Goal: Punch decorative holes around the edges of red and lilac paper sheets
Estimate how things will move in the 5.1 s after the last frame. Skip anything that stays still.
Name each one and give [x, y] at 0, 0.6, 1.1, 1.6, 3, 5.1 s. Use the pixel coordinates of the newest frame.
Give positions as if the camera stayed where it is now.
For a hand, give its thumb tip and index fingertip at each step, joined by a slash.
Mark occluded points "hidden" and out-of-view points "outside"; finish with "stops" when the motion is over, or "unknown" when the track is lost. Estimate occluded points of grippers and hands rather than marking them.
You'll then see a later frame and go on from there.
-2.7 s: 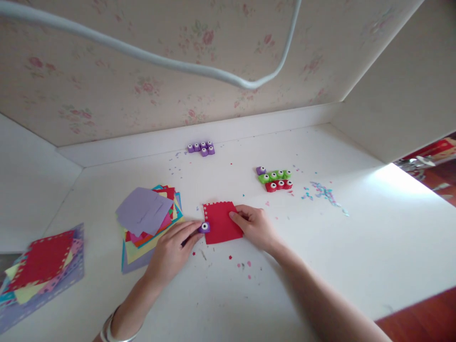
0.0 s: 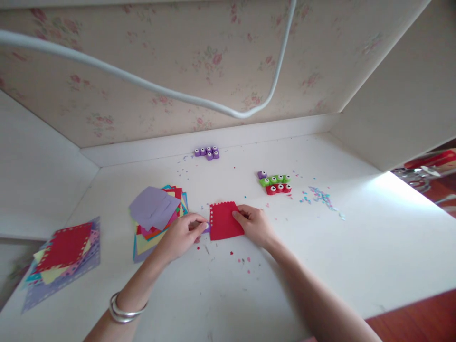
red paper sheet with punched edges: [225, 220] [224, 220] [228, 224] [232, 229] [227, 228] hidden
purple craft punch: [206, 227] [201, 212] [271, 166] [285, 175] hidden [280, 171]
left hand: [207, 224]/[208, 227] [206, 214]/[208, 211] [276, 167]/[278, 165] [288, 170]/[286, 171] [295, 196]/[291, 179] unknown

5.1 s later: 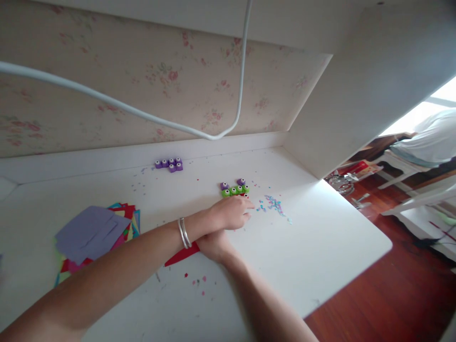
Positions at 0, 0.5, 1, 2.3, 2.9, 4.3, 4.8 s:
red paper sheet with punched edges: hidden hidden [181, 251] [181, 236] [179, 239] stops
purple craft punch: [172, 168] [172, 168] [172, 168] [164, 188] [146, 249] [154, 252] [157, 250]

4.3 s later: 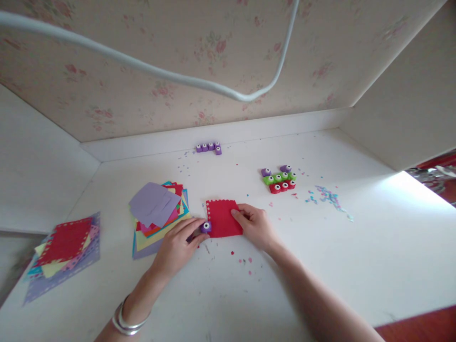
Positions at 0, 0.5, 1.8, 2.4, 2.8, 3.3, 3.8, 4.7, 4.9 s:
purple craft punch: [205, 227] [206, 226] [208, 225] [196, 234] [195, 211] [275, 163] [282, 166] stops
left hand: [205, 235]/[206, 220] [203, 233]/[206, 221] [203, 220]/[203, 227] [190, 234]/[194, 226] [197, 215]/[202, 207] [275, 165]/[277, 166] [278, 166]/[283, 168] [212, 150]/[219, 150] [215, 151]/[220, 153]

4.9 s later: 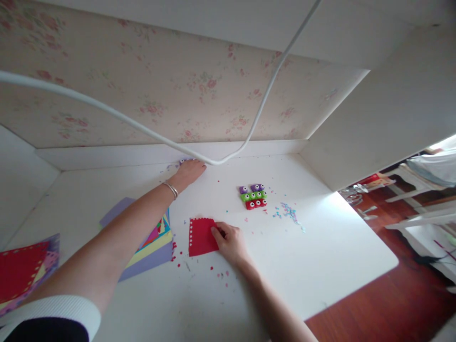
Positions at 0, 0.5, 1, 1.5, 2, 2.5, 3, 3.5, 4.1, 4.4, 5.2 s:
red paper sheet with punched edges: [202, 237] [210, 224] [212, 220] [209, 221] stops
purple craft punch: [199, 176] [191, 203] [187, 226] [188, 227] [188, 229] stops
left hand: [200, 169]/[204, 171] [194, 205]/[192, 205] [185, 231]/[189, 221] [186, 233]/[189, 222] [187, 234]/[190, 223] [188, 236]/[192, 225] [189, 236]/[192, 224] [190, 236]/[193, 224] [191, 231]/[193, 227] [194, 227]/[192, 229] [195, 229]/[189, 232]
right hand: [215, 229]/[212, 231] [221, 218]/[216, 220] [222, 215]/[218, 215] [219, 216]/[215, 218] stops

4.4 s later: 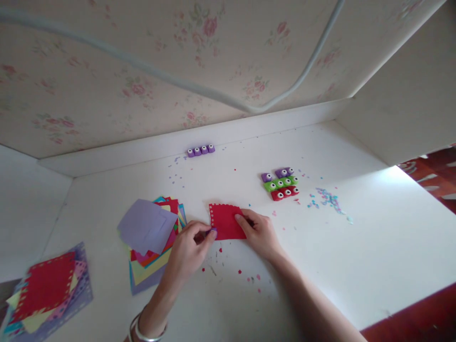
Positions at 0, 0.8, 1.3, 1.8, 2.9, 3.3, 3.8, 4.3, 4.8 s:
purple craft punch: [213, 232] [211, 235] [197, 232] [259, 176] [277, 176] stops
purple craft punch: [190, 152] [190, 152] [190, 152] [190, 152] [190, 152] [191, 153] [186, 163] [206, 220] [209, 230]
left hand: [214, 231]/[212, 232] [215, 235]/[209, 236] [199, 234]/[199, 230] [262, 180]/[263, 177] [233, 154]/[234, 153] [190, 162]/[193, 151] [187, 167]/[190, 163] [207, 225]/[209, 218] [211, 237]/[213, 227]

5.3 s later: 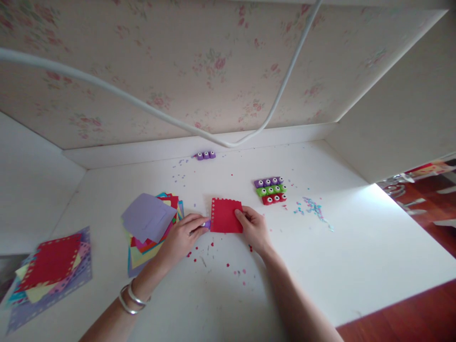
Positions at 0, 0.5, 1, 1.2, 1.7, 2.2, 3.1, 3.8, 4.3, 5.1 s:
purple craft punch: [206, 224] [206, 225] [206, 225] [206, 226] [208, 226] [208, 226] [209, 225] [209, 224] [203, 228] [216, 200]
left hand: [206, 229]/[211, 221] [206, 229]/[212, 220] [206, 229]/[211, 222] [206, 229]/[212, 222] [209, 231]/[212, 222] [207, 231]/[210, 223] [207, 231]/[210, 221] [208, 222]/[208, 227] [201, 223]/[204, 226] [213, 200]/[218, 196]

